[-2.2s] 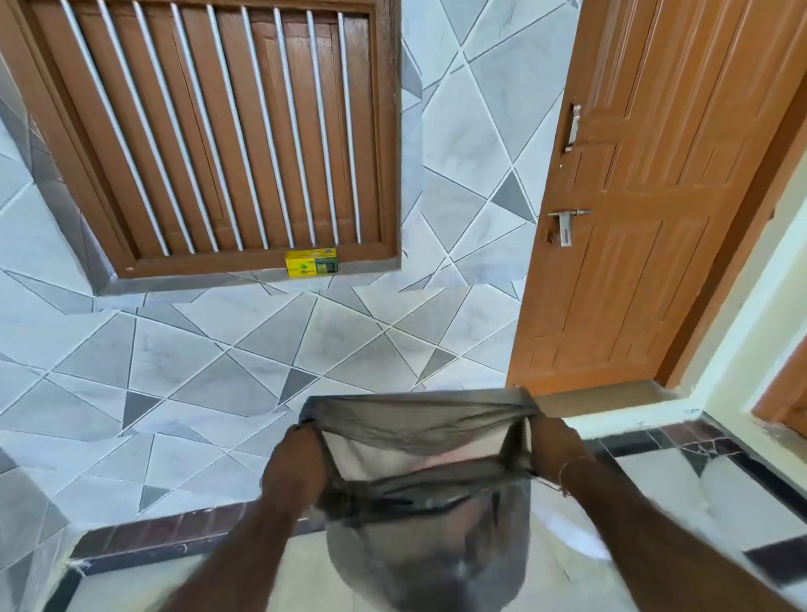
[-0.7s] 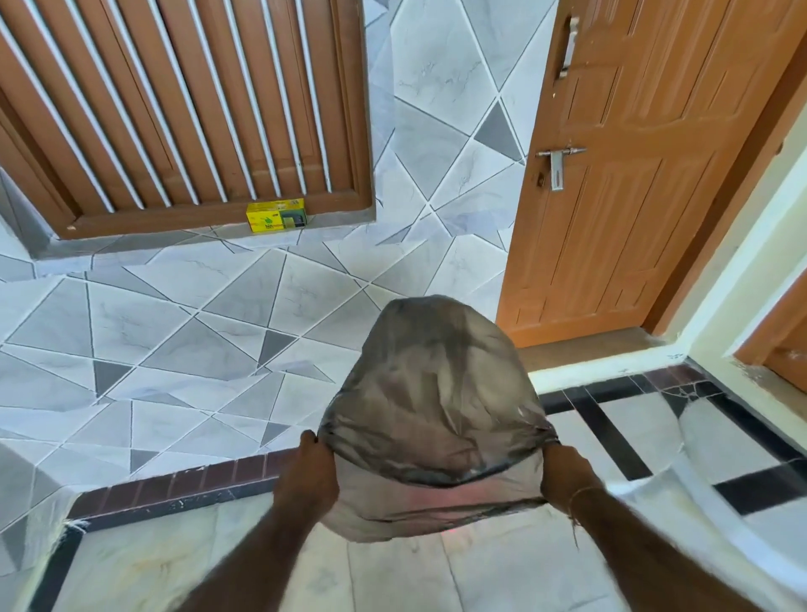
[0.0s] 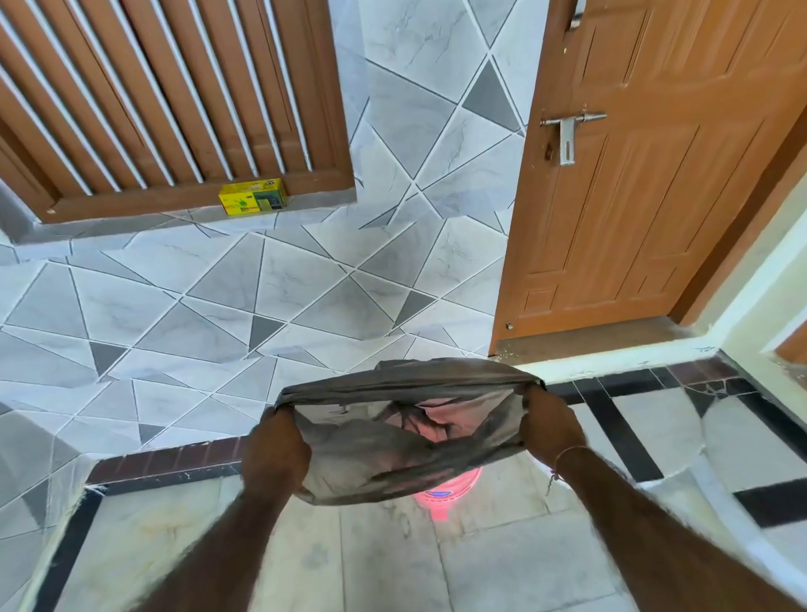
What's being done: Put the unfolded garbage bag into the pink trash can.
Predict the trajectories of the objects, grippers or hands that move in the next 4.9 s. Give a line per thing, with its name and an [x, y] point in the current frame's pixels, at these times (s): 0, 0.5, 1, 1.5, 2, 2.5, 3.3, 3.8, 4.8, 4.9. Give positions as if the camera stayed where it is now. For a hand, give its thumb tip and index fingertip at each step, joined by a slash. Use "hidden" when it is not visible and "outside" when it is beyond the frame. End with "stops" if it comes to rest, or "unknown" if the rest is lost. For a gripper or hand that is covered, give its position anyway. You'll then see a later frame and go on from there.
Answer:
black translucent garbage bag: [410, 429] [402, 380] [382, 357] [376, 348] [347, 356] [381, 383] [432, 393] [439, 415] [439, 452] [435, 451]
left hand: [287, 443]/[293, 416] [296, 410]/[305, 377] [309, 371]/[298, 352] [285, 388]/[293, 366] [262, 376]/[264, 338] [302, 401]/[312, 367] [379, 409]/[381, 382] [397, 438]/[401, 405] [382, 468]/[383, 460] [382, 466]/[380, 454]
right hand: [527, 412]/[520, 398] [498, 378]/[496, 344] [465, 344]/[476, 339] [462, 347]/[469, 336] [432, 359]/[422, 349] [453, 383]/[458, 363] [483, 395]/[477, 364] [487, 421]/[485, 389] [496, 463]/[497, 431] [489, 466]/[495, 432]

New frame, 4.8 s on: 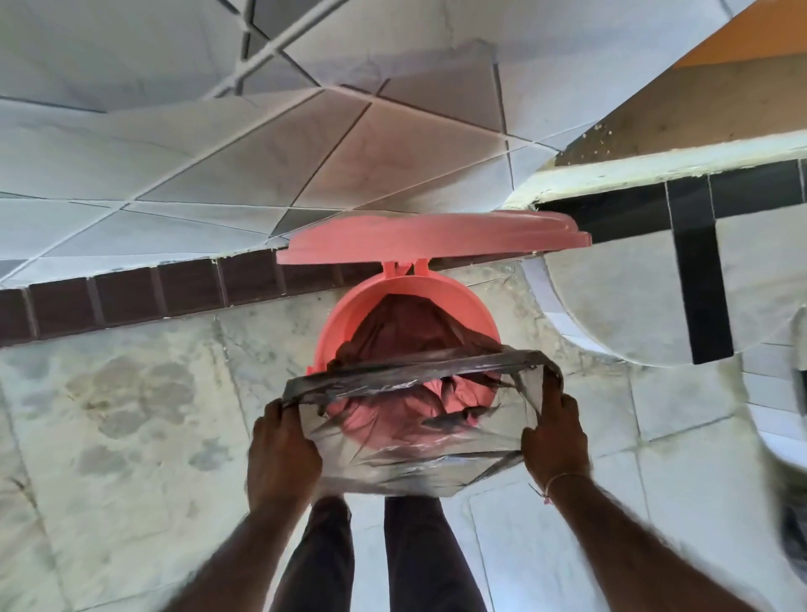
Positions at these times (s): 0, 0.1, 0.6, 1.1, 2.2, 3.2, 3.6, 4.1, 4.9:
black translucent garbage bag: [419, 404] [409, 399] [402, 385] [407, 375] [406, 354] [411, 359] [412, 376] [413, 378] [415, 357]
left hand: [292, 453]/[295, 413] [292, 442]/[285, 401] [299, 413]/[281, 376] [300, 355]/[297, 330] [354, 279]/[361, 298] [349, 282]/[353, 298] [341, 290]/[348, 318] [318, 333]/[314, 334] [349, 430]/[348, 422]
right hand: [538, 435]/[550, 362] [519, 430]/[544, 361] [490, 417]/[523, 375] [512, 338]/[523, 337] [482, 276]/[472, 302] [501, 309]/[502, 332] [496, 371]/[511, 351] [502, 403]/[509, 359] [464, 443]/[455, 431]

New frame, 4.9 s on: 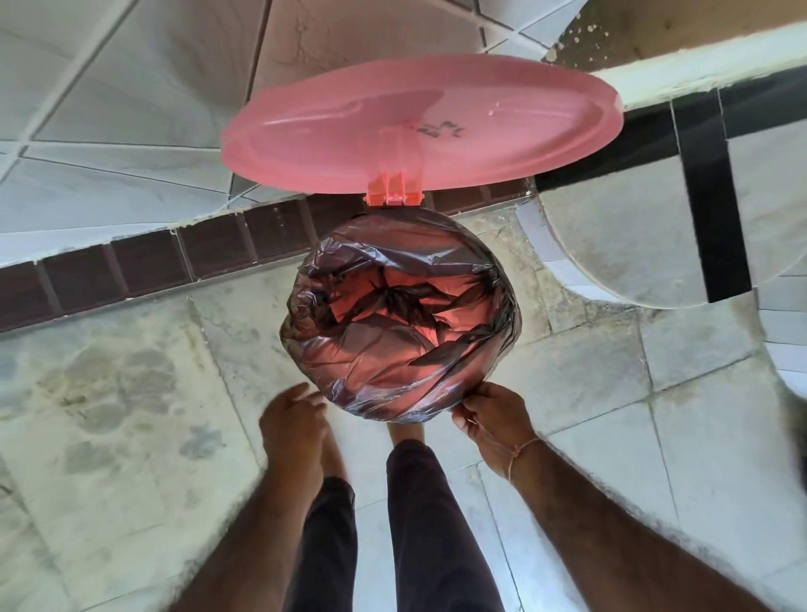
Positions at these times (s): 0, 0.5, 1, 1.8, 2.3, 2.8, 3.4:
left hand: [333, 401]/[333, 393] [343, 404]/[349, 400] [356, 403]/[358, 400] [297, 390]/[315, 378] [308, 354]/[301, 336] [306, 351]/[292, 335] [334, 294]/[319, 255]
right hand: [463, 404]/[452, 393] [481, 385]/[471, 380] [470, 392]/[459, 386] [514, 348]/[502, 355] [366, 338]/[368, 352] [375, 303]/[377, 297] [497, 259]/[510, 237]

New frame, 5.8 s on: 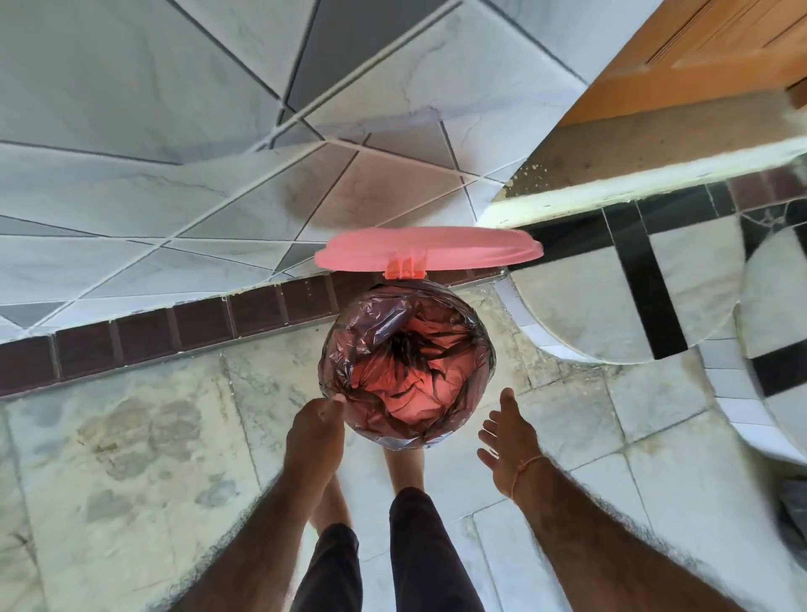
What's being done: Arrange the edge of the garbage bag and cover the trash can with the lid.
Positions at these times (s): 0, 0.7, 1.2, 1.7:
pink trash can lid: [429, 249] [432, 253] [416, 353] [406, 359]
left hand: [335, 394]/[342, 404] [348, 227]/[340, 232] [345, 394]/[325, 365] [359, 405]/[346, 394]
right hand: [505, 387]/[483, 409] [544, 228]/[523, 235] [496, 388]/[499, 367] [456, 425]/[465, 393]

